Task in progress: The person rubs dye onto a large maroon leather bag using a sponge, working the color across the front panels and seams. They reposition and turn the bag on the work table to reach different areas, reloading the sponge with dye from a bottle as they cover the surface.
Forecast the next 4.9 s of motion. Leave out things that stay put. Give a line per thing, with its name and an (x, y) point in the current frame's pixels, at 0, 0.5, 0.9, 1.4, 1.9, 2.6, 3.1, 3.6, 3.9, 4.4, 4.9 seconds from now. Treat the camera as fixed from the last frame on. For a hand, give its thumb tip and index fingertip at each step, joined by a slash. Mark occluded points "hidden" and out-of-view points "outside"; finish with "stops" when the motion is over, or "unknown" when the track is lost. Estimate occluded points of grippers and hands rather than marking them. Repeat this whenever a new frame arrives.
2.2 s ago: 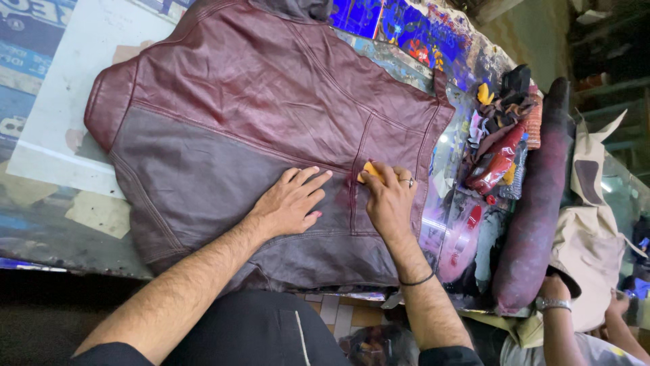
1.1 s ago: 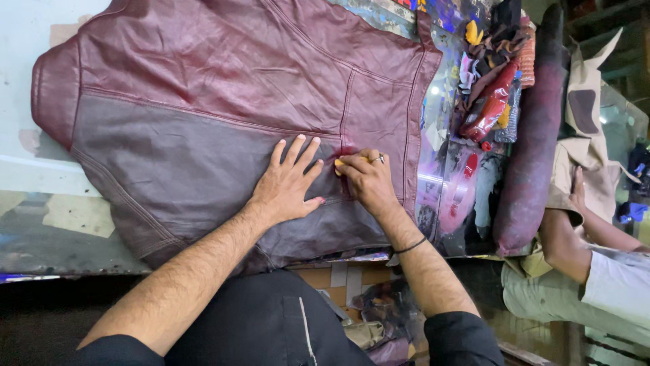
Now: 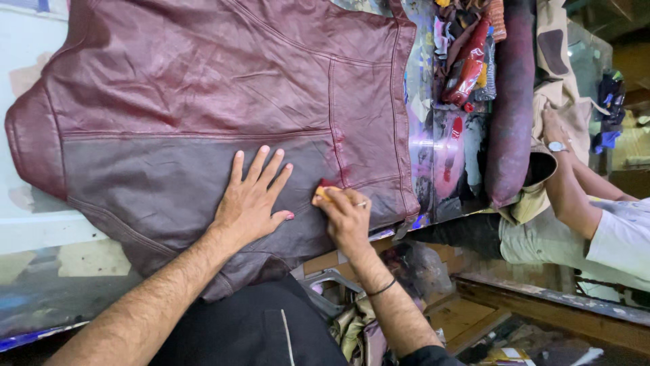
orange dye sponge: (325, 193) (313, 160) (326, 137) (340, 175) (351, 180) (330, 142) (334, 172) (350, 187) (458, 161) (453, 148) (452, 170)
left hand: (292, 218)/(289, 164) (284, 216)/(280, 159) (284, 217)/(279, 158) (283, 218)/(277, 159) (298, 210)/(295, 163) (295, 210)/(296, 162) (308, 203)/(296, 162) (318, 201)/(304, 155) (321, 198)/(307, 154) (315, 193)/(299, 154) (314, 188)/(301, 152)
right hand: (337, 202)/(326, 193) (326, 169)/(320, 158) (322, 150)/(314, 143) (334, 187)/(330, 179) (341, 189)/(340, 180) (339, 149)/(333, 140) (344, 182)/(333, 176) (362, 197)/(349, 193) (450, 167)/(458, 156) (451, 152)/(455, 146) (453, 170)/(456, 163)

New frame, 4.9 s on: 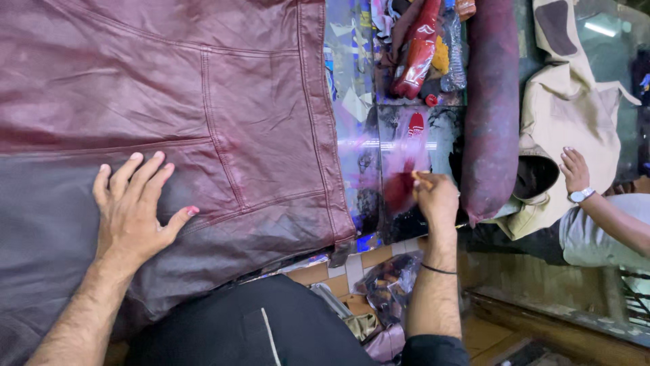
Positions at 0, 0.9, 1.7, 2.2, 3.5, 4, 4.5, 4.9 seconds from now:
orange dye sponge: (416, 178) (282, 223) (167, 179) (171, 180) (134, 168) (109, 172) (156, 199) (185, 175)
left hand: (195, 210)/(170, 166) (116, 245)/(113, 192) (92, 253)/(90, 190) (91, 253)/(91, 189) (96, 252)/(92, 188) (88, 229)/(76, 177) (87, 230)/(77, 179) (78, 235)/(64, 180)
right hand: (417, 178)/(421, 169) (291, 235)/(299, 206) (178, 194)/(168, 176) (182, 194)/(173, 180) (145, 187)/(136, 171) (122, 189)/(109, 171) (167, 216)/(155, 199) (178, 191)/(175, 179)

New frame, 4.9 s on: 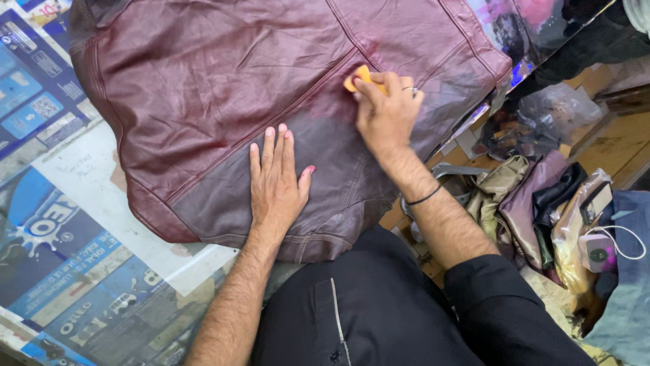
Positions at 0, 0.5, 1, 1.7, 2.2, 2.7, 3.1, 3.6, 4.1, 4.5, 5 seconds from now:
orange dye sponge: (359, 79) (355, 94) (353, 139) (391, 108) (377, 82) (383, 68) (383, 109) (345, 58) outside outside outside
left hand: (311, 170)/(285, 132) (309, 170)/(284, 132) (346, 190)/(310, 141) (348, 190)/(311, 142) (346, 190)/(309, 141) (347, 189)/(309, 142) (347, 173)/(308, 138) (347, 162)/(303, 121) (348, 158)/(305, 121) (346, 156)/(305, 120) (313, 140)/(298, 119)
right hand: (359, 98)/(354, 87) (366, 109)/(356, 103) (376, 144)/(359, 134) (396, 121)/(384, 117) (379, 93)/(370, 88) (386, 85)/(375, 78) (402, 118)/(389, 110) (362, 64)/(344, 60) outside outside outside

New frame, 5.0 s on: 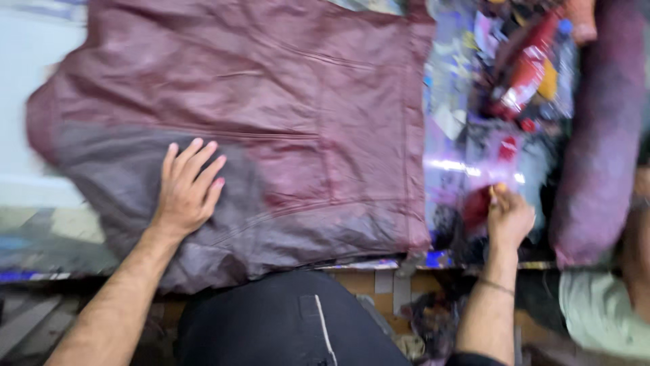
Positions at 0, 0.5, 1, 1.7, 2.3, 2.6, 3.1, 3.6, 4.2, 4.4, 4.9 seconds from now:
orange dye sponge: (498, 191) (428, 198) (373, 214) (225, 166) (201, 155) (183, 152) (286, 185) (221, 222) (254, 219) (270, 209) (218, 213)
left hand: (223, 181)/(222, 156) (129, 194)/(89, 173) (125, 197)/(91, 153) (112, 208)/(99, 155) (109, 210)/(95, 158) (118, 212)/(104, 160) (155, 217)/(141, 174) (177, 239)/(166, 165) (192, 260)/(188, 184) (191, 261)/(187, 185) (189, 255)/(183, 185)
right hand: (494, 198)/(499, 191) (433, 208)/(440, 188) (383, 222)/(375, 199) (235, 182)/(219, 164) (212, 167)/(204, 152) (197, 164)/(188, 147) (268, 197)/(269, 181) (234, 236)/(223, 220) (258, 231)/(249, 215) (261, 228)/(254, 217) (236, 223)/(225, 209)

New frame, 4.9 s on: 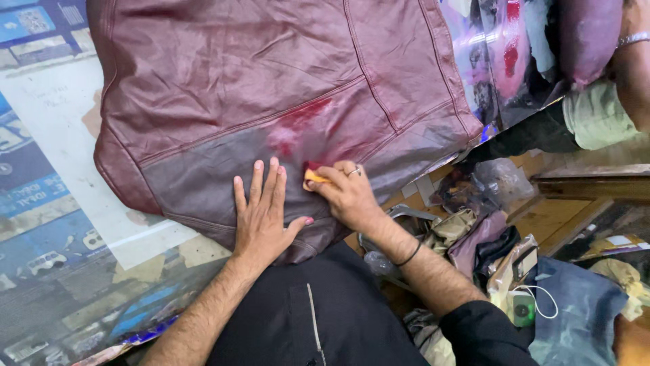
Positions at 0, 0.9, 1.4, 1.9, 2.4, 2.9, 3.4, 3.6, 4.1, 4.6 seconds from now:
orange dye sponge: (314, 177) (315, 142) (333, 102) (259, 135) (250, 152) (373, 103) (294, 159) (282, 151) (326, 146) (318, 164)
left hand: (309, 222)/(278, 166) (292, 217)/(258, 167) (274, 195)/(246, 151) (259, 199)/(205, 142) (257, 201)/(203, 142) (261, 201)/(207, 140) (272, 209)/(227, 161) (274, 211)/(226, 161) (278, 208)/(242, 161) (291, 224)/(241, 170)
right hand: (332, 177)/(320, 170) (319, 154)/(311, 148) (341, 116)/(335, 109) (273, 152)/(261, 141) (264, 164)/(257, 155) (370, 117)/(359, 110) (316, 164)/(297, 155) (304, 155)/(289, 146) (327, 167)/(315, 157) (317, 186)/(312, 179)

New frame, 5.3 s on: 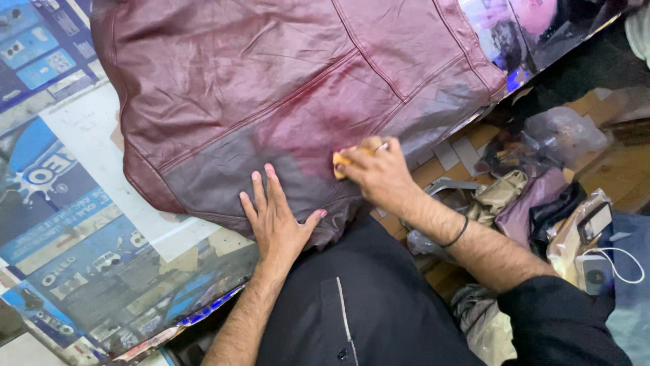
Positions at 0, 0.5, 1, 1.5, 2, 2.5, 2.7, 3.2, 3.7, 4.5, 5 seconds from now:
orange dye sponge: (341, 164) (372, 137) (330, 169) (326, 153) (337, 173) (350, 99) (318, 139) (280, 132) (292, 91) (371, 54) (352, 79)
left hand: (323, 215)/(268, 170) (333, 207)/(281, 162) (330, 208)/(274, 162) (330, 206)/(273, 161) (323, 200)/(271, 155) (323, 203)/(267, 158) (324, 203)/(266, 158) (323, 203)/(265, 159) (281, 179)/(225, 132) stops
right hand: (358, 171)/(345, 161) (375, 159)/(363, 148) (344, 169)/(330, 166) (346, 157)/(331, 151) (358, 171)/(338, 163) (353, 124)/(337, 115) (339, 138)/(317, 137) (300, 126)/(282, 119) (285, 118)/(278, 103) (369, 66)/(358, 62) (367, 88)/(350, 81)

